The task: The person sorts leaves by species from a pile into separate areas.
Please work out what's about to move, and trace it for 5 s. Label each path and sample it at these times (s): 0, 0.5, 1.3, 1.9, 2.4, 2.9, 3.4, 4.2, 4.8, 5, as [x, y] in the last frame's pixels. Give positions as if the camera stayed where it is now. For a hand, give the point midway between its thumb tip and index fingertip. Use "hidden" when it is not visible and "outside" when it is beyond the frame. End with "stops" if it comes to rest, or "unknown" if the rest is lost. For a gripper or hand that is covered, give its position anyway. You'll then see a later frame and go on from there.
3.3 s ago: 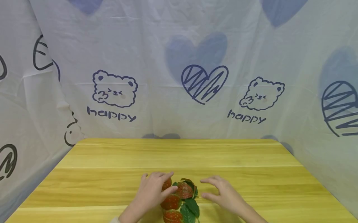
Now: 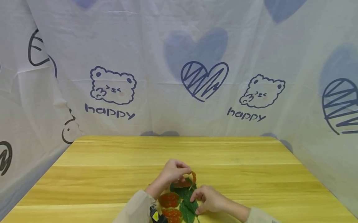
red leaf: [189, 177] [182, 166] [159, 159] [141, 160] [130, 164] [123, 167] [121, 170] stops
left hand: [189, 166] [182, 162] [157, 156] [141, 156] [131, 158] [123, 162] [123, 163] [135, 151] [158, 161] [167, 168]

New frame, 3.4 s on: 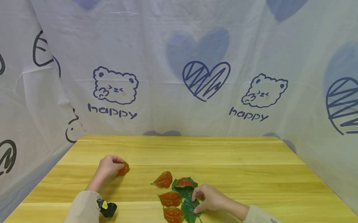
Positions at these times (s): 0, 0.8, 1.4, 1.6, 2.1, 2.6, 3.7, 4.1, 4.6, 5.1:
green leaf: [190, 201] [190, 201] [190, 201] [190, 201] [190, 201] [190, 201] [190, 201] [193, 200] [198, 202] [209, 193]
left hand: [125, 162] [137, 151] [160, 161] [168, 167] [180, 183] [182, 200] [176, 204] [175, 206] [173, 207] [172, 208]
right hand: [191, 202] [191, 202] [192, 202] [192, 202] [192, 202] [192, 202] [192, 202] [193, 202] [198, 201] [207, 190]

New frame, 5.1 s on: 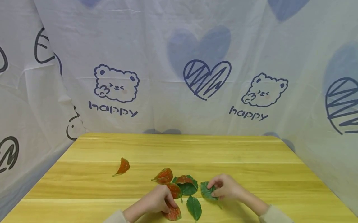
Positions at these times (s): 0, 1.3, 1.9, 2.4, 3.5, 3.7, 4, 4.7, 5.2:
green leaf: [209, 191] [219, 165] stops
right hand: [207, 188] [217, 162] [217, 164] [218, 165] [204, 184] [201, 188] [198, 194] [197, 199] [196, 199]

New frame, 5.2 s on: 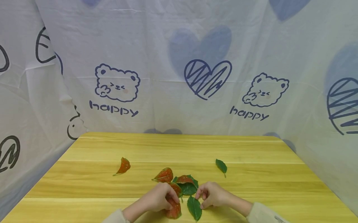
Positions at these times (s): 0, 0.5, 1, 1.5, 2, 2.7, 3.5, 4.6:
red leaf: [185, 180] [185, 180] [185, 180] [188, 179] [190, 179] [184, 173] [169, 159] [140, 164]
left hand: [175, 202] [180, 188] [182, 177] [186, 177] [187, 176] [186, 167] [169, 160] [139, 160]

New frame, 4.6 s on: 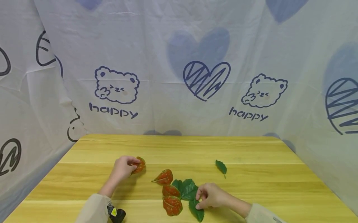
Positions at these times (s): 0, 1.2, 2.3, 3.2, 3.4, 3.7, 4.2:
red leaf: [139, 165] [133, 167] stops
left hand: [139, 162] [133, 165] [157, 167] [175, 187] [176, 195] [175, 199] [174, 197]

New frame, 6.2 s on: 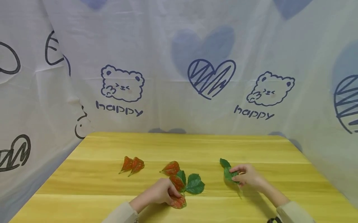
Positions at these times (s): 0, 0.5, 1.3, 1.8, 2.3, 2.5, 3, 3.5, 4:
green leaf: [231, 175] [237, 164] stops
right hand: [226, 172] [233, 162] [233, 163] [233, 163] [233, 161] [232, 160] [222, 159] [211, 165] [198, 173]

